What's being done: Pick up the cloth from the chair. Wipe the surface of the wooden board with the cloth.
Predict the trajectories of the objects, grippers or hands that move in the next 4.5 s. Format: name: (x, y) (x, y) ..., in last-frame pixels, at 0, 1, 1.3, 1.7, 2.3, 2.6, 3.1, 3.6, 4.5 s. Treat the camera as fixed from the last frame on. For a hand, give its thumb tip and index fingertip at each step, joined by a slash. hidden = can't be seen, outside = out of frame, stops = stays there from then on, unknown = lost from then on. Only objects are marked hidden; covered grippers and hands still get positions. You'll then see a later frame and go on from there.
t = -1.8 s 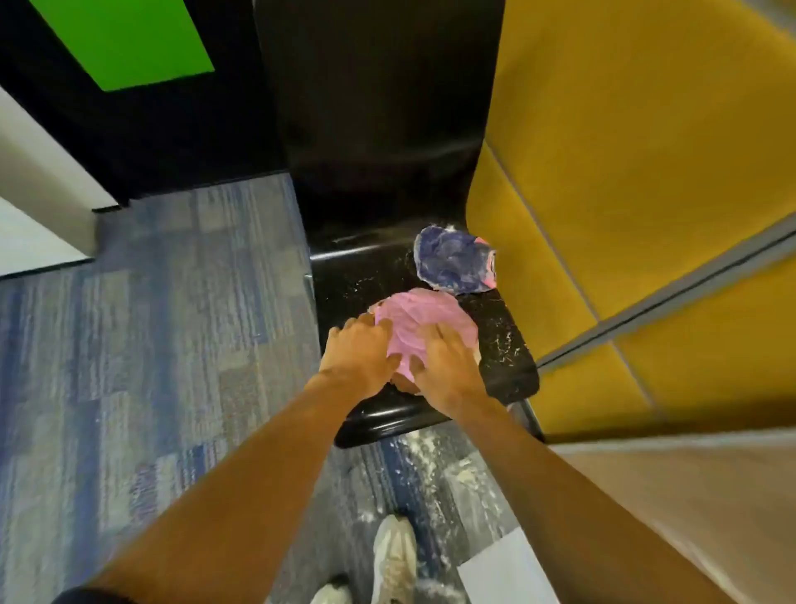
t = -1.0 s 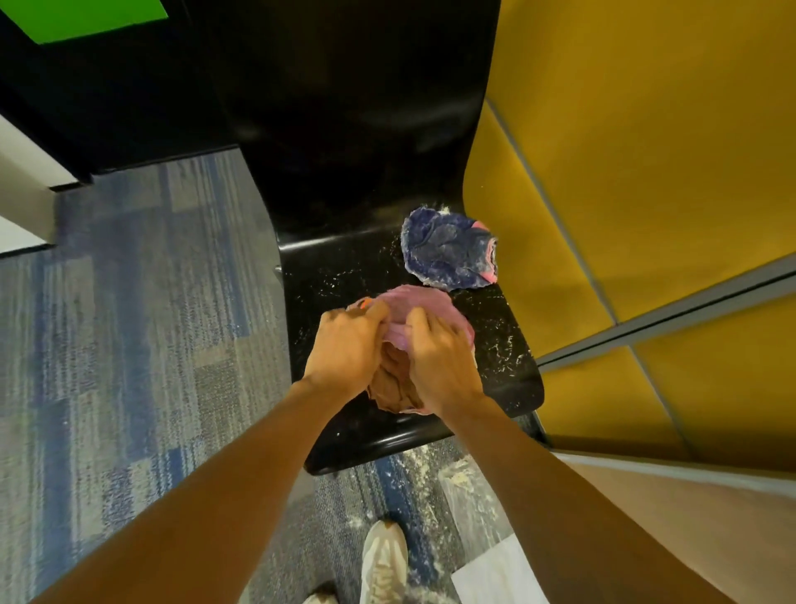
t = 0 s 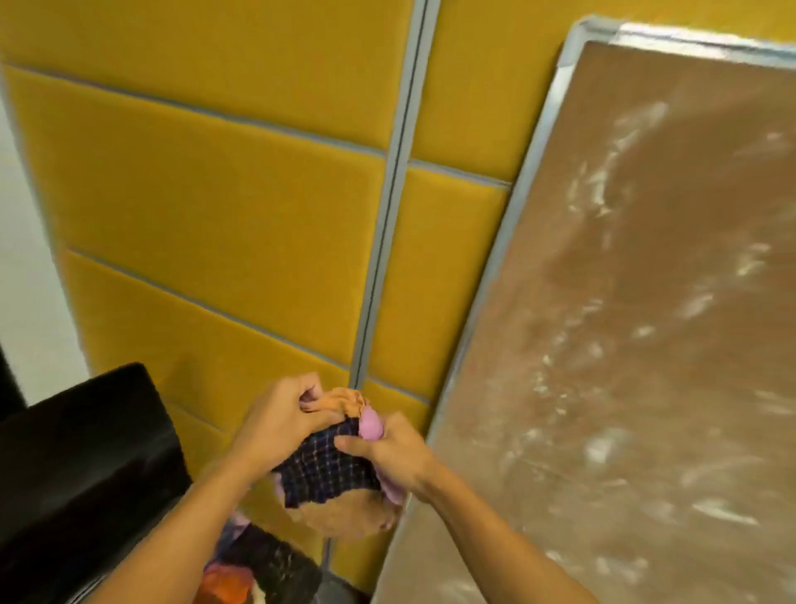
pink, orange and navy plaid cloth: (340, 463) (679, 230) (666, 229) (653, 175) (621, 225) (679, 166) (626, 178) (671, 215) (775, 251)
left hand: (347, 418)/(317, 414) (703, 152)/(707, 154) (599, 130)/(599, 117) (546, 140)/(539, 100) (539, 153)/(534, 117) (542, 161)/(547, 115) (558, 167)/(558, 123) (591, 185)/(561, 121) (678, 167)/(699, 106)
right hand: (332, 445)/(351, 449) (637, 234)/(690, 179) (628, 221)/(683, 167) (602, 165)/(660, 96) (587, 223)/(600, 178) (640, 154)/(671, 97) (589, 168)/(605, 120) (631, 200)/(664, 157) (735, 229)/(787, 187)

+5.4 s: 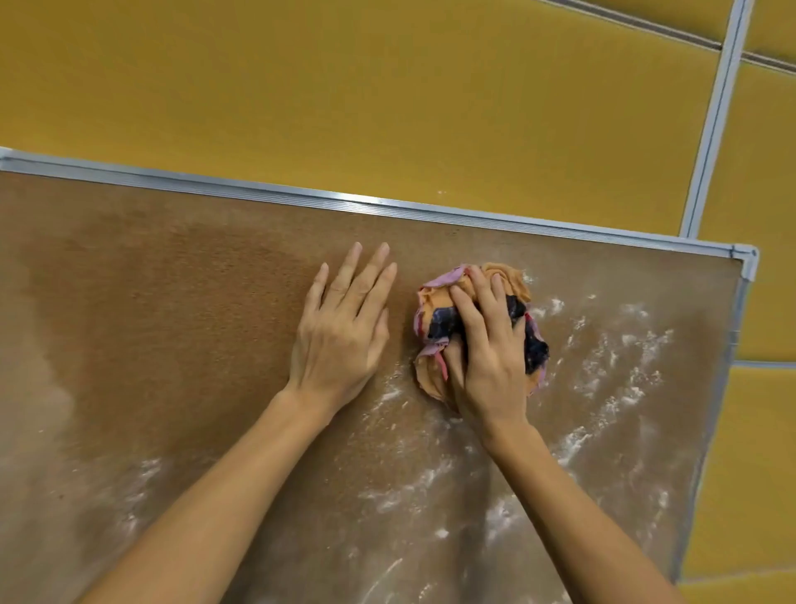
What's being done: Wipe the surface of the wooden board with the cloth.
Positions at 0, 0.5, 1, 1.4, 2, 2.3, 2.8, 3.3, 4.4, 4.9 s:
pink, orange and navy plaid cloth: (480, 336) (509, 354) (527, 335) (483, 360) (467, 313) (422, 410) (429, 418) (420, 395) (567, 387) (544, 400)
left hand: (377, 306)/(383, 258) (386, 301)/(386, 260) (369, 303)/(386, 260) (375, 301)/(387, 261) (339, 295)/(339, 250) (337, 297)/(338, 252) (338, 296)/(339, 251) (329, 301)/(318, 254) (487, 309)/(490, 273) (478, 315)/(492, 276)
right hand: (450, 327)/(459, 283) (475, 347)/(485, 304) (504, 320)/(520, 278) (453, 356)/(448, 314) (437, 301)/(450, 254) (390, 419)/(382, 376) (401, 421)/(395, 381) (392, 385)/(390, 345) (537, 377)/(536, 336) (519, 404)/(510, 367)

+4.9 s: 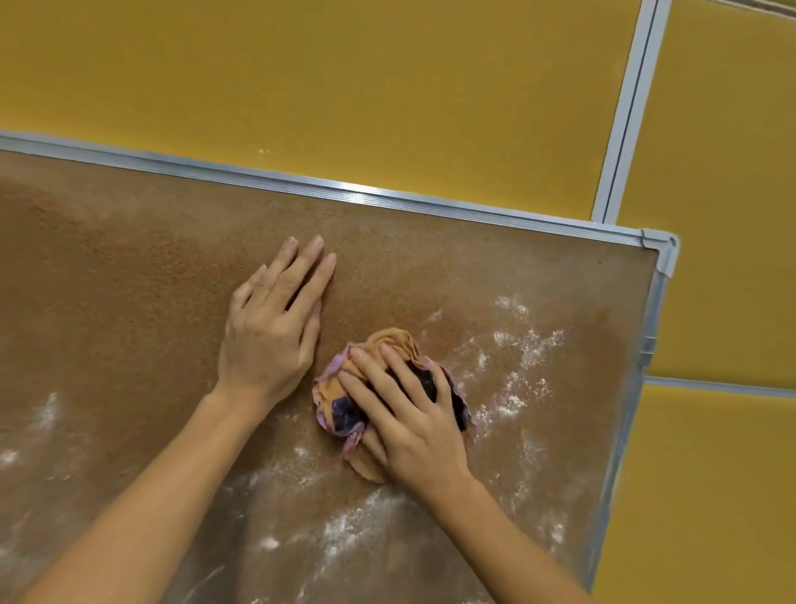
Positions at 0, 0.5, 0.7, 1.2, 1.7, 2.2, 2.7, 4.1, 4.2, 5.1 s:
pink, orange and navy plaid cloth: (391, 403) (361, 370) (406, 332) (472, 333) (505, 341) (545, 346) (559, 353) (612, 386) (618, 362) (575, 476)
left hand: (312, 298)/(325, 252) (285, 289)/(299, 253) (268, 296)/(293, 254) (295, 301)/(298, 255) (386, 313)/(399, 273) (410, 310)/(415, 266) (442, 313)/(447, 274) (550, 343)/(565, 300) (549, 344)/(565, 300) (488, 349)/(478, 317)
right hand: (361, 407)/(352, 362) (325, 365)/(322, 318) (369, 316)/(377, 269) (432, 317)/(447, 269) (466, 330)/(479, 282) (516, 325)/(532, 283) (538, 335)/(551, 291) (593, 366)/(620, 324) (600, 344)/(632, 301) (546, 459)/(549, 419)

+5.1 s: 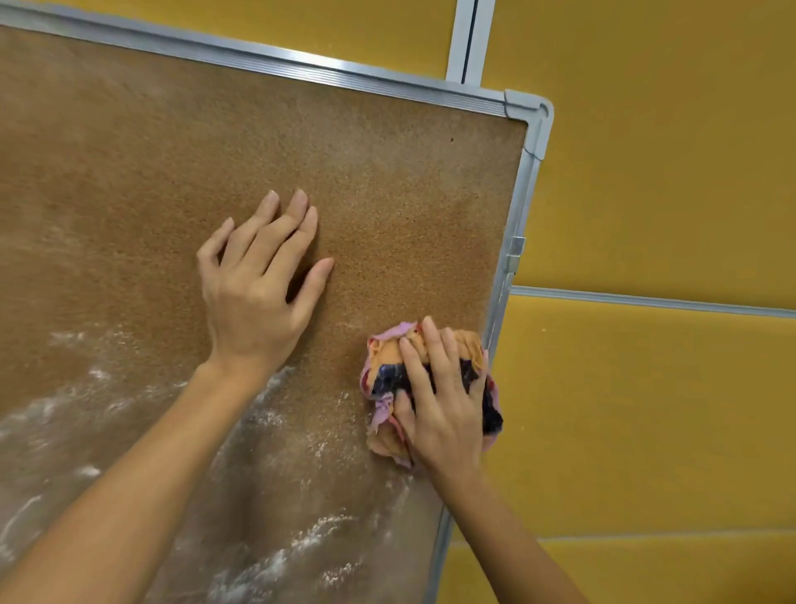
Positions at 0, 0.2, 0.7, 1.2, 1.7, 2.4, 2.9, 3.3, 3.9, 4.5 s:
pink, orange and navy plaid cloth: (430, 394) (387, 351) (328, 395) (327, 400) (445, 386) (424, 427) (285, 447) (250, 450) (246, 452) (185, 387)
left hand: (318, 251)/(303, 212) (311, 252)/(302, 218) (217, 301)/(205, 261) (218, 301)/(207, 262) (315, 327)/(315, 286) (292, 328)/(298, 291) (109, 361)/(84, 316) (84, 364)/(62, 318) (71, 359)/(60, 322) outside
right hand: (406, 377)/(407, 334) (359, 332)/(386, 285) (314, 378)/(312, 337) (305, 391)/(313, 344) (437, 369)/(469, 328) (410, 411)/(439, 368) (265, 447)/(251, 405) (231, 449)/(218, 404) (242, 444)/(220, 396) (166, 366)/(185, 316)

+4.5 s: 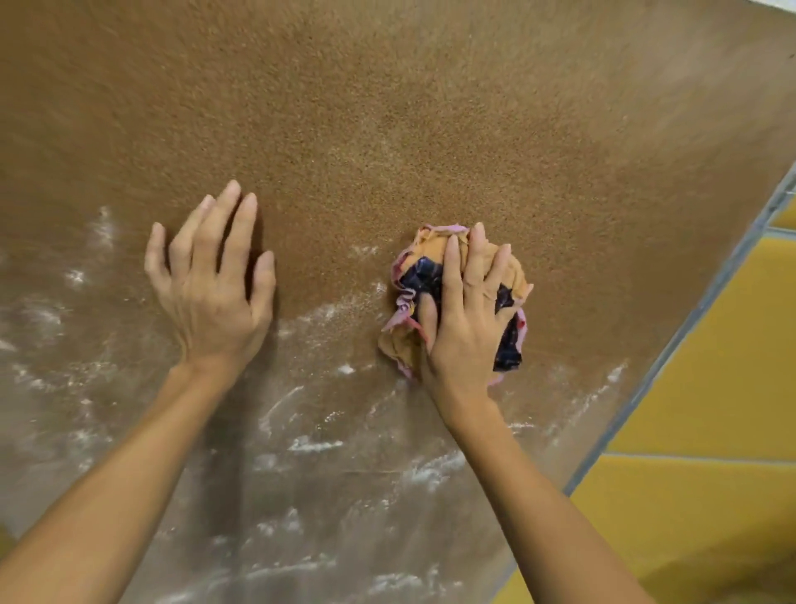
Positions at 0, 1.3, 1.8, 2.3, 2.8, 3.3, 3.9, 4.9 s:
pink, orange and navy plaid cloth: (458, 304) (377, 319) (306, 320) (202, 300) (133, 286) (107, 335) outside outside
left hand: (257, 247)/(235, 197) (218, 242)/(226, 194) (170, 250)/(164, 198) (71, 252)/(61, 199) outside outside outside outside
right hand: (432, 284)/(463, 238) (355, 301)/(370, 258) (288, 305)/(310, 260) (182, 280)/(204, 233) (116, 278)/(109, 218) (78, 342)/(62, 292) outside outside

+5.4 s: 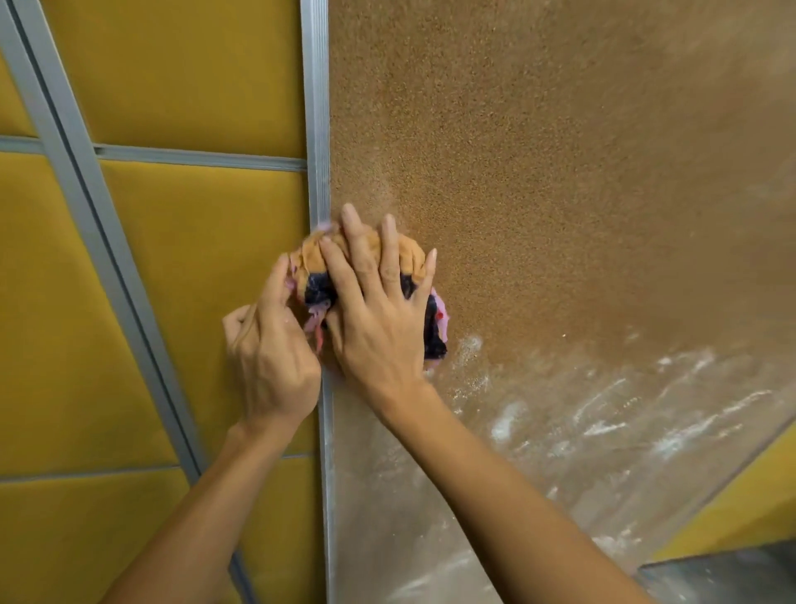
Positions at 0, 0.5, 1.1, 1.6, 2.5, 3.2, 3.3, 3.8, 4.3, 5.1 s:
pink, orange and navy plaid cloth: (367, 299) (414, 349) (411, 356) (418, 345) (433, 358) (369, 371) (373, 419) (365, 416) (428, 379) (520, 413)
left hand: (283, 307)/(274, 260) (323, 354)/(313, 304) (451, 385)/(415, 342) (463, 345)/(431, 334) (448, 361)/(443, 316) (374, 368)/(353, 332) (375, 412)/(361, 375) (369, 407)/(341, 376) (442, 383)/(439, 350) (526, 417)/(537, 374)
right hand: (327, 289)/(334, 234) (390, 334)/(403, 284) (505, 342)/(498, 295) (563, 315)/(568, 275) (589, 311)/(591, 270) (472, 321)/(474, 273) (463, 325)/(469, 278) (474, 338)/(472, 293) (592, 355)/(587, 311) (656, 334)/(656, 297)

